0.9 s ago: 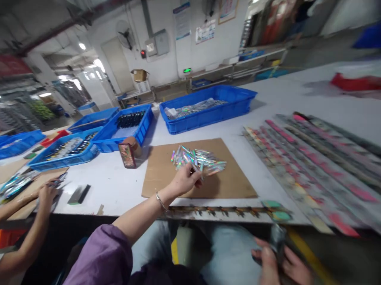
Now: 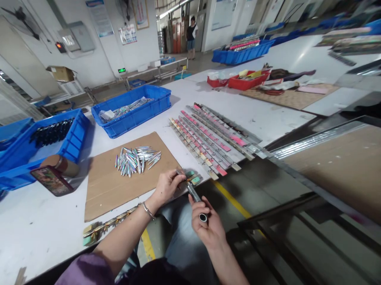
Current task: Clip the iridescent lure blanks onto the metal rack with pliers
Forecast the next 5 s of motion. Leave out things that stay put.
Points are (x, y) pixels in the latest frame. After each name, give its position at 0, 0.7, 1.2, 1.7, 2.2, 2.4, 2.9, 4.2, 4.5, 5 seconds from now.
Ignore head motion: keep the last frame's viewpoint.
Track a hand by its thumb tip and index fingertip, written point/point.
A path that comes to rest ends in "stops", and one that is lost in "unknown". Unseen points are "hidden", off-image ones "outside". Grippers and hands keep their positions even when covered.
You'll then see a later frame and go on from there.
metal hand tool (pliers): (198, 201) (198, 203) (198, 202) (198, 201) (199, 198) (198, 200) (197, 197) (196, 218) (190, 207) (187, 204)
iridescent lure blank: hidden hidden hidden hidden hidden hidden hidden (141, 163) (164, 174) (169, 179)
left hand: (184, 176)/(185, 179) (192, 178)/(189, 182) (198, 187)/(195, 186) (196, 189)/(194, 186) (192, 179)/(189, 184) (192, 180)/(189, 183) (189, 182)/(188, 182) (147, 167)/(147, 168) (170, 173)/(171, 176) (174, 179)/(174, 183)

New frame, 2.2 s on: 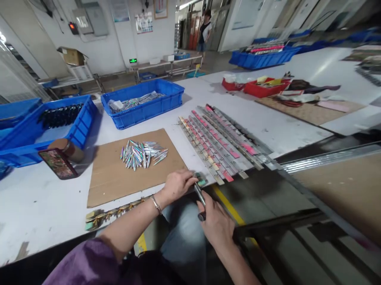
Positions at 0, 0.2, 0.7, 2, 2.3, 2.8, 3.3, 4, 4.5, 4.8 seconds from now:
metal hand tool (pliers): (201, 199) (200, 201) (200, 197) (198, 217) (192, 206) (190, 203) (193, 204) (190, 204) (190, 201) (192, 207)
iridescent lure blank: hidden hidden hidden (147, 157) (170, 171) (175, 176) (181, 179) (183, 179) (184, 179) (186, 180)
left hand: (197, 179)/(193, 184) (197, 180)/(193, 183) (193, 182)/(192, 182) (153, 161)/(152, 163) (177, 171)/(176, 174) (180, 177)/(179, 181) (186, 181)/(184, 185) (186, 183)/(184, 185) (186, 184)/(185, 185) (185, 186)/(185, 187)
right hand: (199, 200)/(200, 193) (205, 195)/(193, 198) (203, 203)/(204, 194) (194, 216)/(193, 214) (196, 202)/(187, 202) (196, 201)/(185, 200) (191, 202)/(189, 197) (190, 204)/(188, 198) (196, 206)/(191, 197) (193, 202)/(188, 204)

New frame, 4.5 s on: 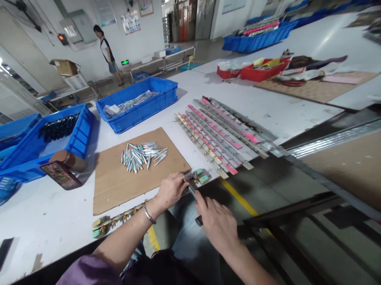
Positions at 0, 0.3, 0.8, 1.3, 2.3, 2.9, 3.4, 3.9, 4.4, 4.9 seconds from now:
metal hand tool (pliers): (196, 199) (198, 206) (196, 212) (194, 219) (188, 208) (188, 207) (185, 203) (190, 211) (193, 227) (178, 214)
iridescent lure blank: hidden hidden hidden (151, 172) (172, 182) (176, 184) stops
left hand: (189, 183)/(188, 184) (189, 185)/(189, 186) (162, 160)/(162, 159) (154, 166)/(157, 165) (176, 184)/(176, 188) (179, 187)/(177, 189) (179, 188)/(178, 190) (164, 175)/(169, 175) (163, 157)/(165, 155) (152, 176)/(151, 179)
right hand: (202, 204)/(197, 195) (199, 201)/(195, 203) unknown

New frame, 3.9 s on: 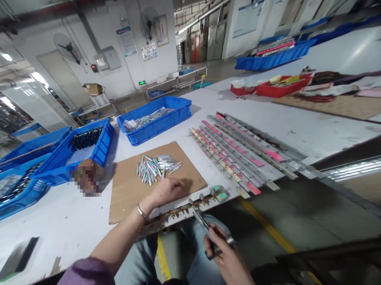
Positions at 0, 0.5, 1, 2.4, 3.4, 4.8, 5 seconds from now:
metal hand tool (pliers): (208, 230) (211, 248) (194, 232) (194, 228) (193, 229) (196, 247) (192, 243)
iridescent lure blank: hidden hidden (159, 184) (179, 200) (181, 203) stops
left hand: (179, 187)/(184, 188) (178, 169)/(179, 167) (167, 187)/(166, 190) (183, 204)/(182, 206) (184, 207)/(184, 208) (166, 178)/(165, 179) (167, 184)/(164, 185)
right hand: (209, 227)/(207, 231) (212, 245)/(207, 243) (195, 226)/(188, 225) (193, 226)/(188, 222) (192, 229)/(190, 222) (191, 249)/(192, 242) (191, 242)/(190, 244)

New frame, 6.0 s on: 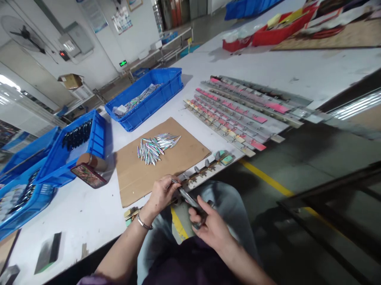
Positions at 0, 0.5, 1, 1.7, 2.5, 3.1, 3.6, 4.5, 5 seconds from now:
metal hand tool (pliers): (193, 205) (193, 205) (194, 202) (195, 214) (191, 214) (183, 209) (184, 213) (179, 204) (186, 208)
iridescent lure blank: hidden hidden hidden hidden (154, 164) (159, 187) (165, 189) stops
left hand: (180, 184)/(180, 185) (180, 184)/(181, 185) (180, 185)/(181, 186) (170, 148)/(171, 148) (162, 166)/(162, 167) (166, 189)/(168, 190) (169, 192)/(171, 192) (171, 192)/(173, 192) (155, 167)/(155, 168)
right hand: (195, 198)/(187, 203) (195, 199)/(186, 203) (191, 203)/(189, 201) (199, 208)/(196, 219) (193, 209)/(194, 215) (181, 209)/(179, 203) (187, 206)/(181, 208) (183, 212)/(178, 206) (181, 210)/(179, 209)

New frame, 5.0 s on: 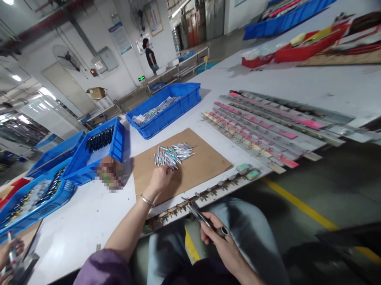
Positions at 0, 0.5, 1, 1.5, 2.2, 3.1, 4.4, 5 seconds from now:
metal hand tool (pliers): (206, 221) (208, 225) (190, 230) (193, 229) (190, 223) (190, 227) (184, 234) (185, 235)
iridescent lure blank: hidden (160, 167) (170, 197) (177, 201) (178, 202) (175, 206) hidden hidden
left hand: (172, 174)/(173, 175) (169, 172)/(165, 174) (174, 202)/(175, 204) (179, 206)/(180, 207) (180, 206)/(180, 207) (168, 172)/(167, 171) (166, 212)/(169, 214) (167, 213)/(170, 215)
right hand: (201, 222)/(197, 220) (201, 226)/(200, 222) (190, 225)/(189, 226) (195, 223)/(190, 225) (194, 230)/(191, 220) (195, 222)/(189, 227) (182, 238)/(183, 234) (180, 235)/(183, 229)

